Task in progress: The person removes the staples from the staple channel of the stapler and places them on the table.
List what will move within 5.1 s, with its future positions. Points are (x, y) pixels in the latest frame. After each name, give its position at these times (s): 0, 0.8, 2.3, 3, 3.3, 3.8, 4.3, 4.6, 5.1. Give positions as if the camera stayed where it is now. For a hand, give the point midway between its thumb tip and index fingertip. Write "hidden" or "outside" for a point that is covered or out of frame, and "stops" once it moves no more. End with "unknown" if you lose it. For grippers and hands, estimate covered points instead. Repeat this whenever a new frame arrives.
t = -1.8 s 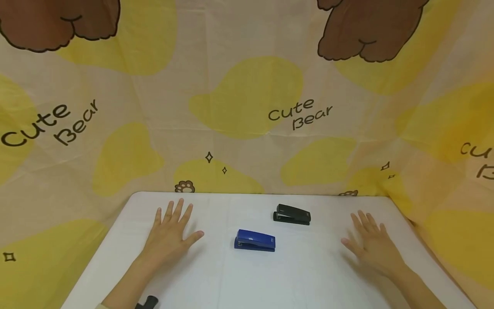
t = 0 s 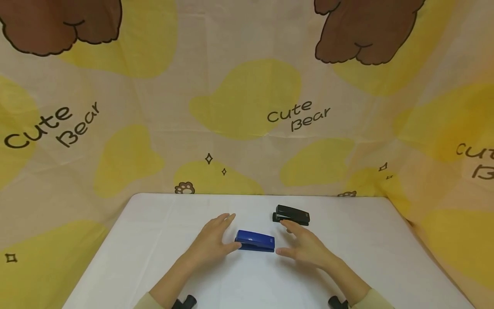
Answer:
blue stapler: (255, 240) (254, 240) (259, 257) (260, 267) (261, 269) (261, 272) stops
left hand: (235, 230) (239, 238) (243, 257) (242, 268) (243, 271) (244, 274) (241, 274) (239, 275) (238, 277)
right hand: (276, 235) (268, 246) (274, 262) (277, 272) (277, 275) (279, 278) (271, 271) (261, 271) (253, 273)

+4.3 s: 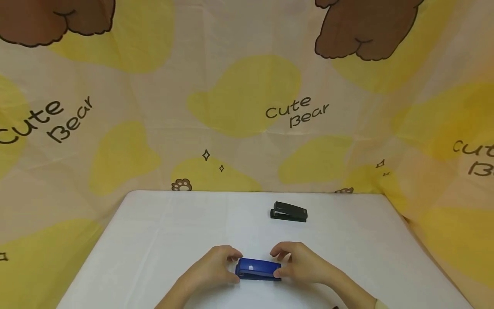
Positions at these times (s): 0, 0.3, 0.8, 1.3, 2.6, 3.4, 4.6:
right hand: (269, 269) (259, 269) (251, 271) (247, 271) (251, 269) (261, 265) (275, 263)

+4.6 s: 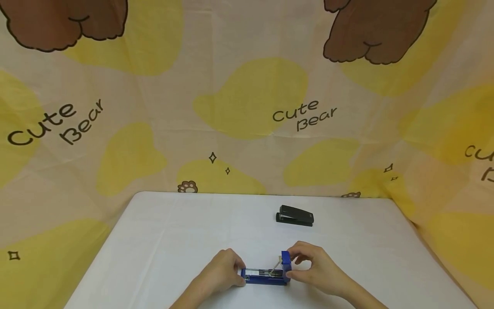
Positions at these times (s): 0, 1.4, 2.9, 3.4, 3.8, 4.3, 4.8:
blue stapler: (267, 276) (273, 275) (284, 274) stops
right hand: (282, 268) (294, 269) (309, 276) (309, 276) (309, 269) (306, 256) (290, 261)

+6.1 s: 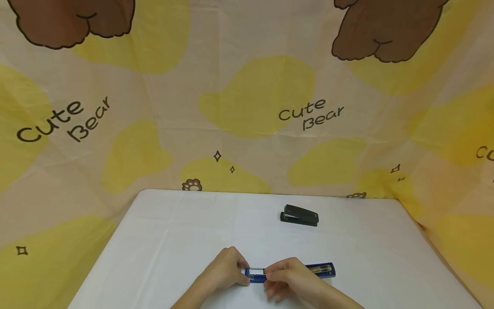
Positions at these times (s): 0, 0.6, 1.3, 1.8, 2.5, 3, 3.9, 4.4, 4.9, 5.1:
blue stapler: (261, 276) (259, 277) (304, 270) (304, 270) (305, 272) (265, 275) (289, 274) stops
silver strip of staples: (257, 271) (257, 271) (255, 270) (254, 271) (254, 270) (262, 257) (300, 239) (324, 232) (335, 237) (336, 241)
right hand: (261, 277) (260, 274) (256, 273) (255, 273) (254, 272) (264, 260) (303, 241) (327, 233) (337, 238) (338, 243)

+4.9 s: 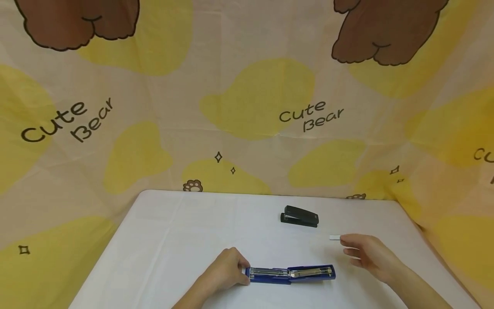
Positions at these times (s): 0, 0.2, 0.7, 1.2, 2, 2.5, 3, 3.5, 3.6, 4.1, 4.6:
silver strip of staples: (335, 238) (336, 242) (339, 249) stops
right hand: (337, 239) (338, 243) (340, 250) (342, 252) (347, 244) (346, 243) (333, 261) (325, 272) (325, 272) (325, 273) (315, 271)

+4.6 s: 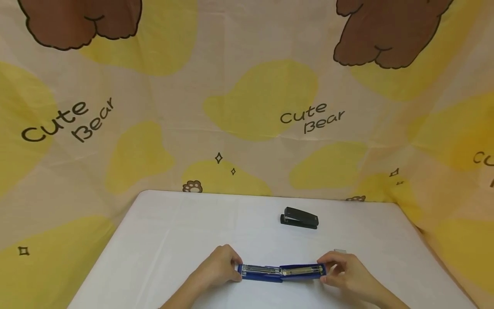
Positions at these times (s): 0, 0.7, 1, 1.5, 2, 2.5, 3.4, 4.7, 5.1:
blue stapler: (281, 273) (261, 263) (253, 260) (240, 253) (228, 247) (218, 243) (206, 238) (200, 236) (200, 236)
left hand: (239, 274) (219, 264) (212, 260) (200, 254) (190, 248) (180, 243) (168, 239) (158, 224) (180, 217)
right hand: (315, 273) (294, 266) (284, 261) (270, 254) (255, 245) (245, 241) (233, 238) (240, 226) (264, 223)

